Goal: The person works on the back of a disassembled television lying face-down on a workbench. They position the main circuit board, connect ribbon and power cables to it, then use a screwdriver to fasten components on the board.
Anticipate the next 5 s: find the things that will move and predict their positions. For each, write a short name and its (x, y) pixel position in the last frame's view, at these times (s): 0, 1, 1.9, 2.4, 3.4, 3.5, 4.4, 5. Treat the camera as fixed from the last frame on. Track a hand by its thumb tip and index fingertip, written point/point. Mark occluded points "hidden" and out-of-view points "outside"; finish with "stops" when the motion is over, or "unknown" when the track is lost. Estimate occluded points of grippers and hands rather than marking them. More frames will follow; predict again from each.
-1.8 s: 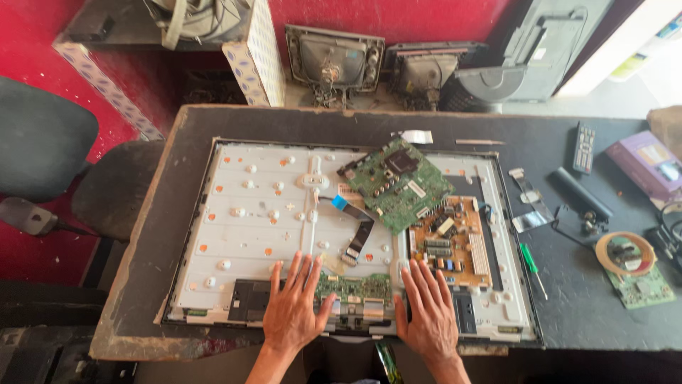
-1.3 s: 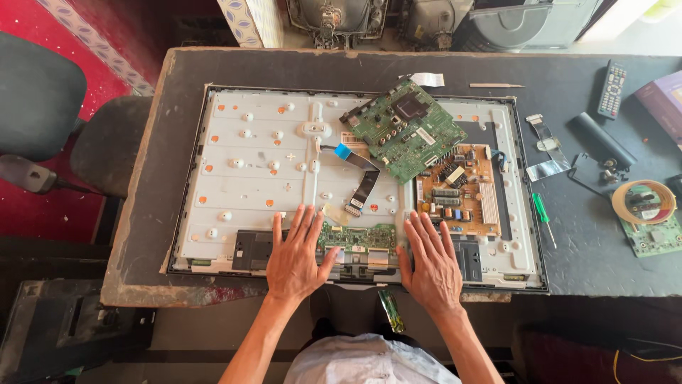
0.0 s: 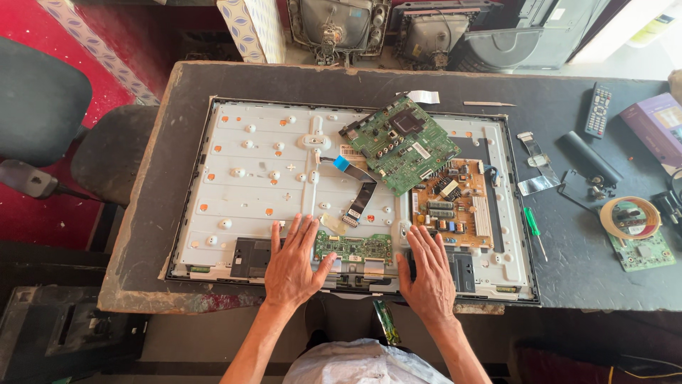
green main circuit board: (402, 144) (402, 144) (399, 143) (389, 139) (240, 195) (237, 194) (228, 184) (249, 192)
black ribbon cable with blue tip: (368, 187) (362, 204) (514, 193) (528, 212) stops
white flat ribbon cable: (424, 97) (424, 97) (424, 97) hidden hidden hidden (444, 133) (545, 157)
left hand: (333, 254)/(313, 219) (324, 241)/(311, 217) (388, 172)/(384, 170) (369, 182)/(363, 171) (235, 253)/(231, 237) (230, 251)/(227, 234) (205, 242)/(204, 225) (231, 233)/(232, 215)
right hand: (400, 255)/(410, 229) (371, 178)/(370, 166) (500, 194)/(519, 172) (450, 164)/(475, 151) (323, 217)/(314, 204) (330, 213)/(316, 200) (454, 173)/(459, 160) (492, 197)/(492, 185)

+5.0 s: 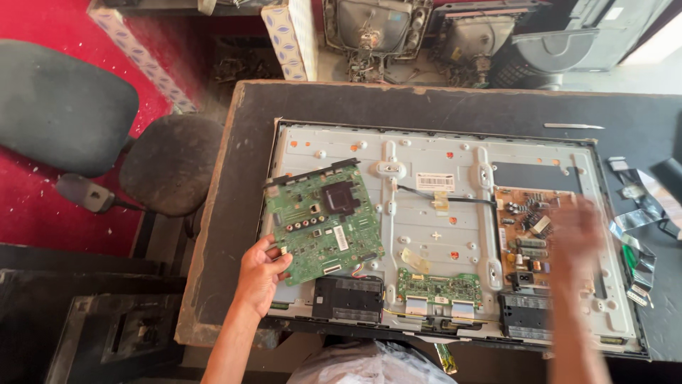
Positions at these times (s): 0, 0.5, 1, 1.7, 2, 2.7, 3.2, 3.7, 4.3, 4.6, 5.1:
green main circuit board: (324, 223) (337, 223) (361, 227) (355, 203) (337, 208) (331, 204) (331, 206) (348, 216) (352, 221) stops
left hand: (290, 256)/(288, 236) (299, 251)/(300, 232) (329, 267)/(328, 248) (300, 200)/(305, 195) (293, 215)/(293, 206) (291, 218)/(290, 207) (291, 219)/(288, 207) (310, 223)/(309, 212) (309, 239)/(304, 226) stops
right hand: (568, 224)/(566, 210) (387, 242)/(393, 224) (421, 233)/(423, 215) (399, 163)/(395, 151) (400, 179)/(404, 167) (366, 276)/(391, 249) (356, 280)/(369, 270) (361, 283)/(366, 277) (382, 264)/(405, 238) (383, 263)/(404, 238) (389, 262)/(407, 242)

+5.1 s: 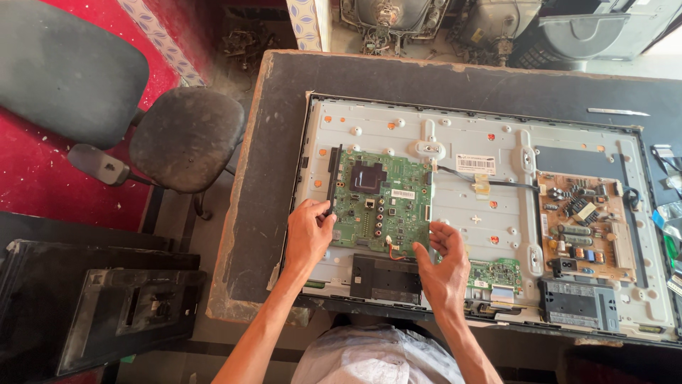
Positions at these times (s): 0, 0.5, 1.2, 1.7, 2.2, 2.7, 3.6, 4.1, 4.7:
green main circuit board: (380, 202) (380, 203) (374, 207) (374, 206) (380, 197) (378, 192) (369, 192) stops
black power cable with white connector: (481, 181) (481, 181) (516, 182) (494, 189) (488, 190) stops
left hand: (334, 216)/(330, 202) (334, 219)/(329, 206) (327, 221)/(322, 207) (330, 221)/(323, 205) (332, 214)/(326, 198) (332, 206)/(326, 191) (321, 203)/(316, 189) (320, 201)/(318, 188) (327, 215)/(323, 195)
right hand: (416, 245)/(434, 226) (421, 240)/(434, 224) (457, 191)/(458, 187) (442, 208)/(437, 204) (448, 202)/(444, 198) (440, 202)/(437, 199) (428, 214)/(431, 202) (423, 215)/(430, 203) (428, 217)/(433, 205)

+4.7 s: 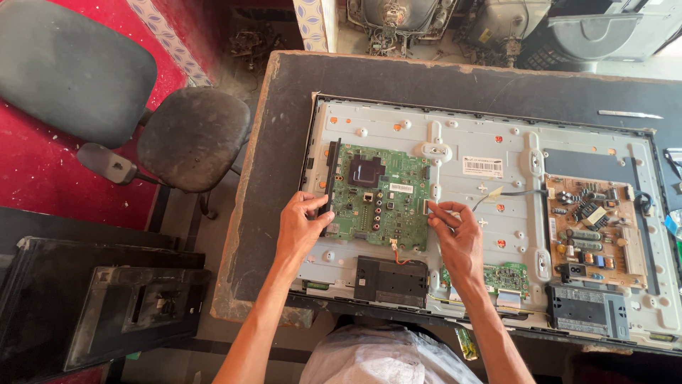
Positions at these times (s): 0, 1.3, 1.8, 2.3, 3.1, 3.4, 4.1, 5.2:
green main circuit board: (377, 195) (373, 194) (374, 192) (376, 192) (375, 193) (375, 195) (382, 199) (391, 201)
thin speaker wire with white plug: (397, 253) (397, 253) (417, 246) (404, 274) (415, 264) stops
left hand: (332, 216)/(328, 195) (328, 217)/(320, 199) (329, 216)/(322, 196) (330, 215)/(324, 196) (325, 210)/(323, 193) (327, 217)/(324, 199) (336, 221)/(330, 203) (347, 221)/(340, 202)
right hand: (433, 219)/(439, 207) (401, 263)/(412, 245) (413, 257)/(418, 252) (411, 275)/(411, 270) (425, 255)/(441, 236) (427, 255)/(442, 242) (426, 256)/(450, 241) (431, 250)/(449, 240)

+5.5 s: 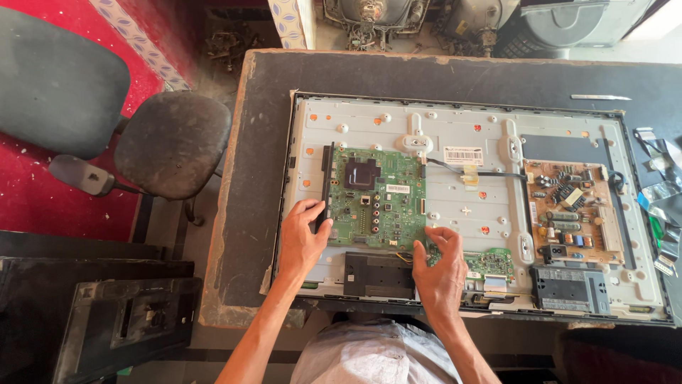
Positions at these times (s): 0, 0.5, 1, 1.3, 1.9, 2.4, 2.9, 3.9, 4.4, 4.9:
left hand: (331, 221)/(323, 201) (333, 217)/(325, 199) (333, 217)/(326, 198) (333, 217)/(326, 198) (332, 215)/(324, 195) (331, 216)/(323, 195) (357, 227)/(357, 204) (532, 284)/(570, 276) (407, 182)/(405, 155) (408, 185)/(406, 161)
right hand: (418, 244)/(436, 231) (412, 241)/(432, 222) (415, 240)/(434, 223) (422, 244)/(436, 222) (421, 243)/(432, 222) (430, 238)/(439, 219) (411, 253)/(414, 245) (431, 201)/(433, 186) (427, 163)/(425, 156) (428, 170)/(425, 164)

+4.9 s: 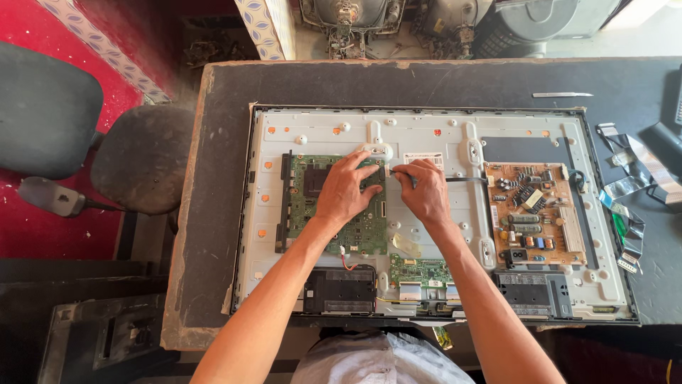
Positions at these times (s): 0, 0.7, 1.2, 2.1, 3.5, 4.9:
right hand: (398, 175)/(394, 169) (396, 183)/(388, 164) (392, 182)/(390, 167) (389, 185)/(387, 165) (388, 183)/(387, 167) (386, 188)/(384, 173)

